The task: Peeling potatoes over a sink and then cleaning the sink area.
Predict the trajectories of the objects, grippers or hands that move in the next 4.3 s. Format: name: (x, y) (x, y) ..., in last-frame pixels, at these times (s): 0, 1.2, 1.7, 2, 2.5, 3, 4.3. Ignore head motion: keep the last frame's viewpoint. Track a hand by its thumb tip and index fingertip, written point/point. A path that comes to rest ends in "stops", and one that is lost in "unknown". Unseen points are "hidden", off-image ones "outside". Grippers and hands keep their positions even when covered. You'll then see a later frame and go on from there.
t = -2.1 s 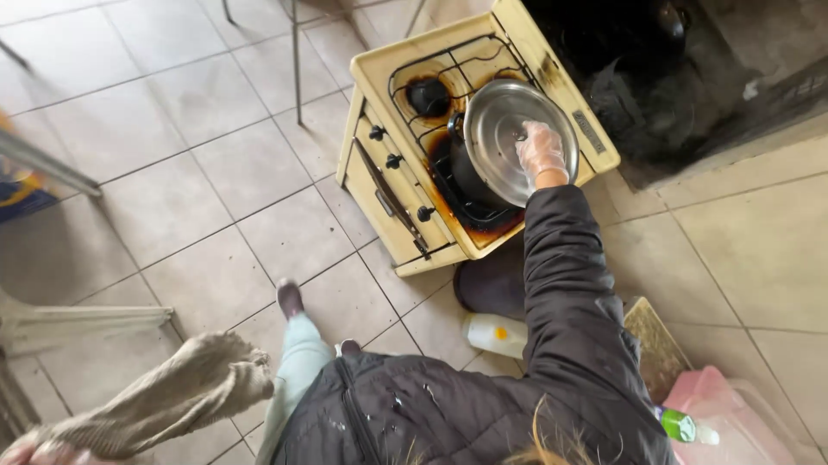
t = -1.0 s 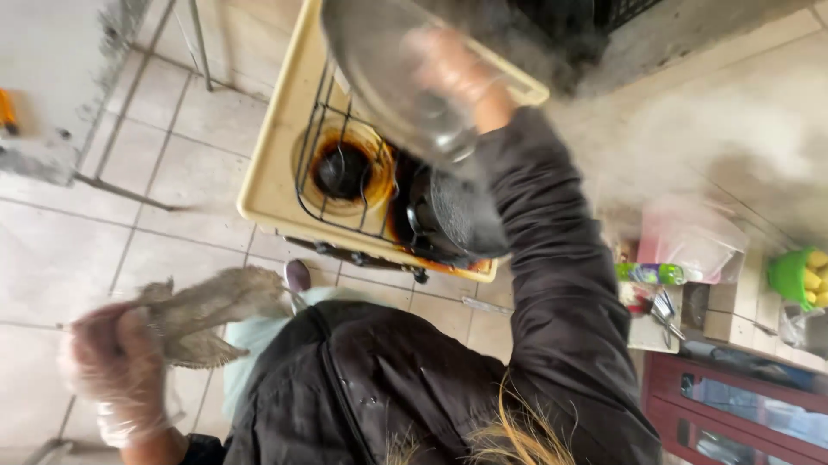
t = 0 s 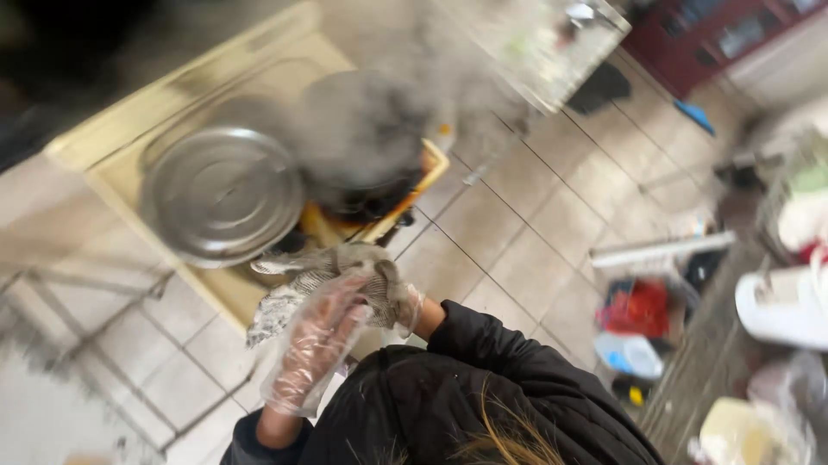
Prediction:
gray cleaning cloth: (343, 278) (691, 126) (749, 45) (724, 6) outside outside outside
left hand: (367, 310)/(365, 275) (700, 113)/(706, 107) (751, 30)/(751, 30) outside outside outside outside
right hand: (349, 308)/(335, 278) (677, 131)/(666, 121) (731, 43)/(722, 43) outside outside outside outside

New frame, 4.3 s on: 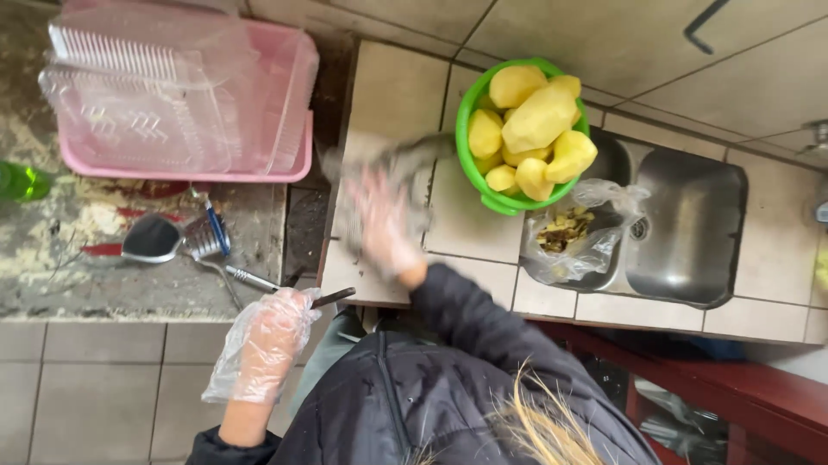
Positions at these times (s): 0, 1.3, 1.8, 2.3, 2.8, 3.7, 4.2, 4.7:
gray cleaning cloth: (382, 194) (599, 337) (718, 327) (750, 229) (660, 188) (610, 250) (623, 234) (592, 200)
dark-handled kitchen knife: (313, 304) (426, 273) (505, 287) stops
left hand: (314, 311)/(311, 294) (393, 267)/(390, 265) (478, 329)/(479, 321) (461, 344)/(464, 333) (516, 327)/(520, 317) (533, 327)/(540, 317) (525, 322)/(532, 311) (542, 327)/(542, 308)
right hand: (382, 190)/(365, 158) (594, 372)/(602, 347) (724, 336)/(758, 316) (737, 217)/(778, 211) (665, 199)/(667, 178) (605, 269)/(617, 250) (618, 249)/(625, 230) (598, 209)/(621, 196)

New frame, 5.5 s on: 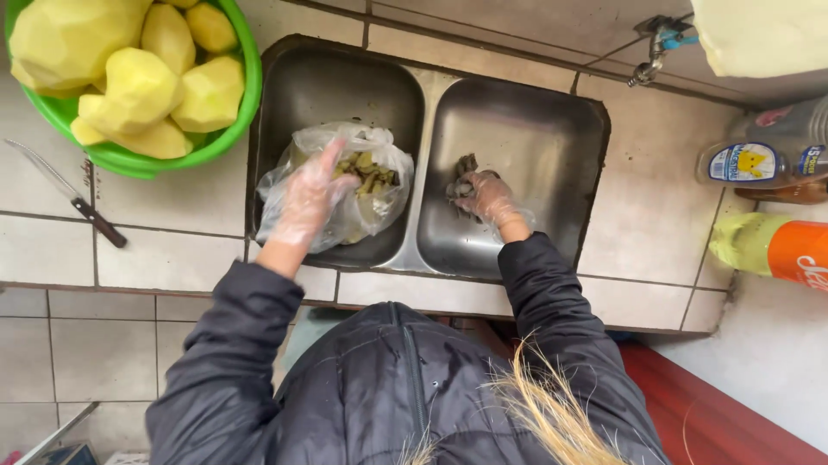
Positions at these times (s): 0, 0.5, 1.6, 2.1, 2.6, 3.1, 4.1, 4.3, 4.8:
gray cleaning cloth: (467, 187) (494, 181) (354, 93) (372, 129) (362, 134) (369, 142) (371, 226) (372, 230) (399, 176)
plastic bag of potato peels: (343, 183) (347, 180) (152, 224) (155, 221) (149, 228) (162, 232) (160, 231) (153, 231) (244, 211)
left hand: (356, 177)/(342, 139) (346, 163)/(340, 175) (90, 249)/(110, 269) (112, 246)/(131, 275) (113, 244)/(128, 281) (111, 251)/(129, 268) (117, 244)/(133, 264) (119, 236)/(131, 261) (227, 196)/(242, 216)
right hand: (459, 199)/(467, 173) (487, 179)/(496, 158) (347, 119)/(355, 89) (378, 147)/(365, 123) (373, 144)/(361, 131) (397, 161)/(374, 140) (388, 251)/(373, 213) (394, 253)/(368, 216) (413, 192)/(385, 171)

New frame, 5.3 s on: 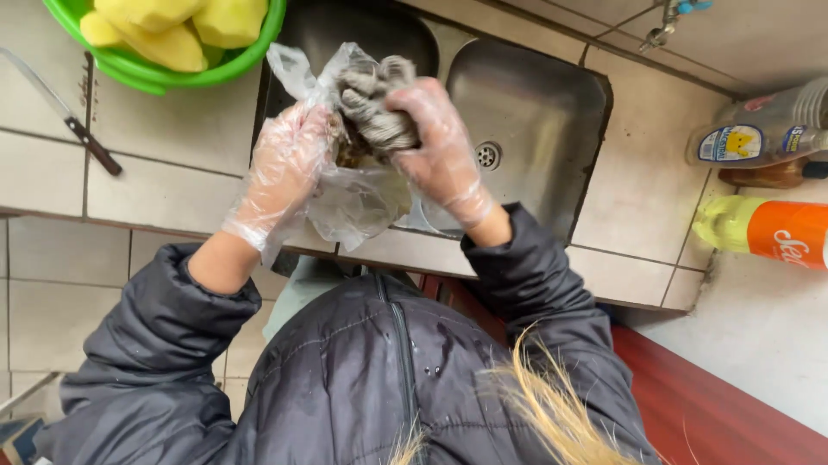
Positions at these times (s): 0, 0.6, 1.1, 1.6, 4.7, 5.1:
gray cleaning cloth: (379, 103) (571, 110) (527, 127) stops
plastic bag of potato peels: (352, 161) (364, 138) (333, 154) (289, 190) hidden hidden
left hand: (328, 106)/(342, 123) (321, 106)/(330, 125) (275, 125)/(286, 152) (212, 169)/(227, 187) unknown
right hand: (390, 138)/(390, 104) (579, 107)/(598, 94) unknown

